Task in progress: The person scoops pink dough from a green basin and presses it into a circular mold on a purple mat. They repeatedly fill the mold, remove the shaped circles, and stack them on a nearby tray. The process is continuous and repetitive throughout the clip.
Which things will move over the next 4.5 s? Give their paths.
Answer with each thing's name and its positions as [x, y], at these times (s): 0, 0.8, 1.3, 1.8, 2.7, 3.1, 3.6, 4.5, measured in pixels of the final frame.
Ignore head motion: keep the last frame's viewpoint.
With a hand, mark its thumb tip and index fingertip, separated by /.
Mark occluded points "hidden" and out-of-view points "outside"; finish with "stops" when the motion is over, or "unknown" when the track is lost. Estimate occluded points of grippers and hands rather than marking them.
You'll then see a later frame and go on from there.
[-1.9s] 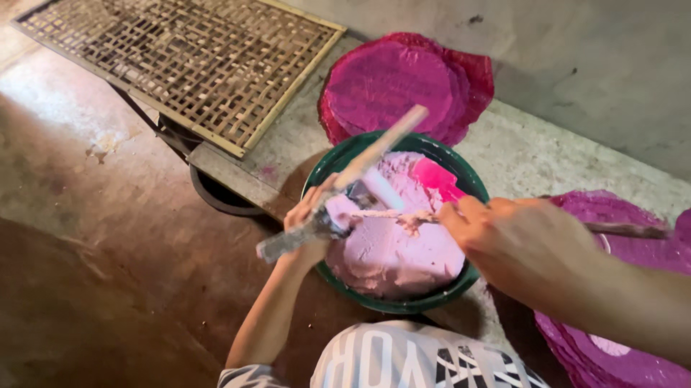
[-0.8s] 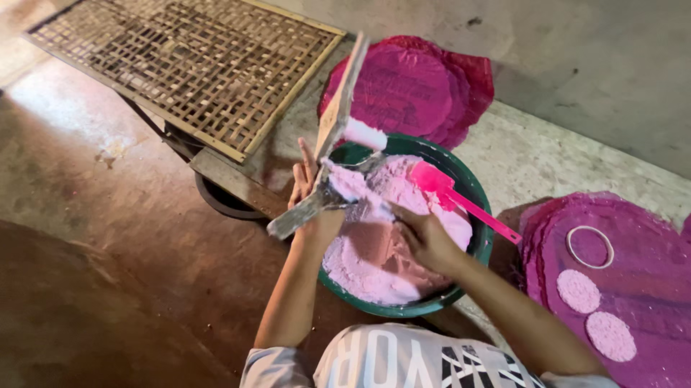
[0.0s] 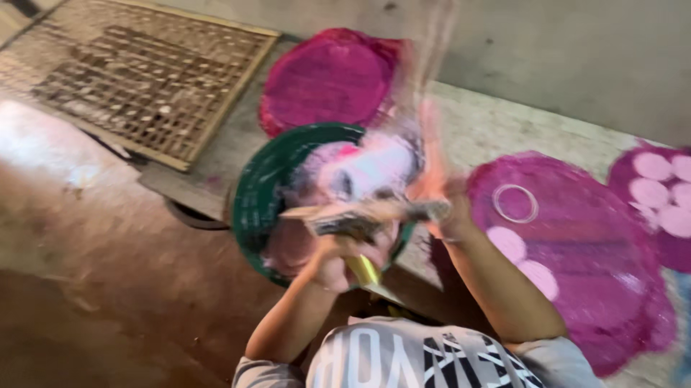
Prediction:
wooden dough press with brass barrel: [378, 205] [557, 306] [629, 307] [622, 300] [639, 276] [617, 284] [632, 277] [559, 246]
flat wooden dough stick: [309, 214] [293, 264] stops
white ring mold: [515, 203] [515, 203] [515, 203] [515, 235] [503, 233] [506, 242] [507, 232] [507, 232]
round purple woven mat: [561, 253] [561, 253] [554, 239] [565, 225] [579, 202] stops
left hand: [368, 249]/[382, 225] [536, 330]/[559, 305] [486, 196]/[471, 167] [487, 261]/[503, 233] [477, 259]/[487, 234] [494, 270]/[507, 252] [456, 244]/[465, 242] [495, 158]/[553, 150]
right hand: [464, 193]/[430, 128] [599, 338]/[654, 284] [601, 373]/[607, 368] [596, 368]/[606, 365] [617, 329]/[600, 294] [591, 332]/[589, 307] [609, 327]/[595, 297] [612, 281]/[556, 296]

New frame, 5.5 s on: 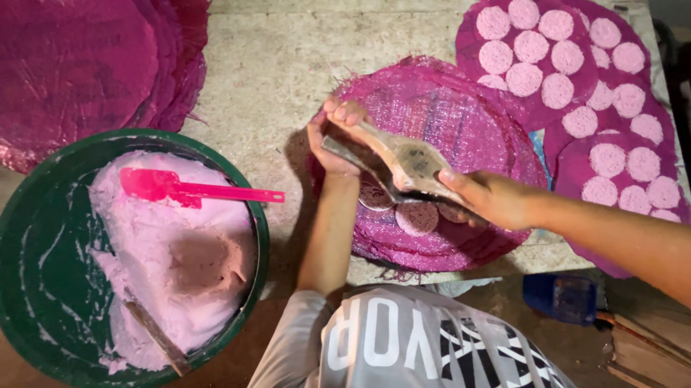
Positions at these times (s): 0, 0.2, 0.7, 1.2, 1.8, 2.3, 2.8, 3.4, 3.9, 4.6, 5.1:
wooden dough press with brass barrel: [405, 170] [398, 162] [404, 169] [401, 162] [522, 180] [513, 164] [383, 118] [388, 112] [390, 118] [409, 123] [580, 182]
white ring mold: [375, 191] [375, 191] [375, 191] [375, 191] [384, 193] [376, 146] [373, 146] [373, 146] [373, 146] [373, 146] [389, 126]
left hand: [319, 115]/[328, 111] [305, 106]/[321, 99] [316, 114]/[332, 104] [310, 99]/[330, 100] [388, 223]/[384, 160] [398, 142]/[363, 82] [270, 70]/[298, 78] [290, 64]/[309, 77] [295, 69]/[313, 80] [331, 100]/[336, 86] [412, 154]/[380, 101]
right hand: [444, 176]/[462, 220] [437, 173]/[453, 204] [440, 173]/[451, 214] [440, 171]/[443, 196] [574, 232]/[495, 210] [561, 205]/[492, 204] [418, 118]/[438, 156] [422, 114]/[433, 133] [424, 120]/[443, 154] [459, 145]/[434, 159] [596, 226]/[538, 219]

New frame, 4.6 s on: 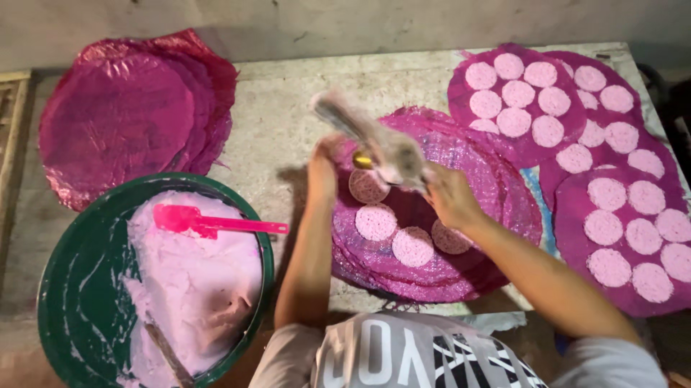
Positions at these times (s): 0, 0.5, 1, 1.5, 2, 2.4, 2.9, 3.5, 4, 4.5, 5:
wooden dough press with brass barrel: [389, 156] [549, 206] [492, 280] outside [173, 360] outside [2, 350] [7, 349] [18, 370] [82, 328] [67, 340]
flat wooden dough stick: [168, 354] [168, 354] [168, 354] [168, 354] [168, 354] [168, 354] [127, 305] [144, 330] [140, 295] [118, 327] [132, 328]
white ring mold: [369, 184] [381, 163] [405, 145] stops
left hand: [324, 140]/[330, 129] [399, 185]/[366, 139] [487, 328]/[506, 272] [397, 363]/[407, 348] [172, 384]/[195, 352] [41, 361]/[41, 356] [48, 353]/[4, 348] [52, 348]/[8, 350] [63, 358]/[7, 344] [108, 334]/[110, 325] [74, 346]/[75, 325]
right hand: [430, 173]/[416, 188] [568, 245]/[518, 242] [528, 329]/[539, 299] outside/[492, 375] [258, 262]/[245, 266] [137, 365]/[132, 351] [146, 297]/[120, 305] [143, 342]/[146, 343] [156, 291]/[155, 288] [123, 351]/[88, 345] [123, 359]/[107, 347]

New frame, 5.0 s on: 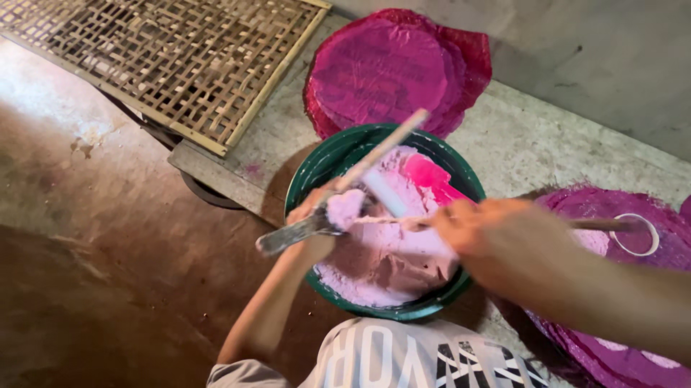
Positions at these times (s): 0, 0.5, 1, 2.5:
wooden dough press with brass barrel: [343, 203] [326, 190] [349, 207] [305, 152]
flat wooden dough stick: [486, 223] [511, 210] [457, 216] [380, 227]
left hand: [353, 210]/[347, 196] [345, 196]/[330, 166] [359, 217]/[356, 183] [323, 160]/[294, 127]
right hand: [458, 241]/[443, 225] [475, 224]/[456, 202] [418, 231]/[405, 219] [403, 246]/[385, 217]

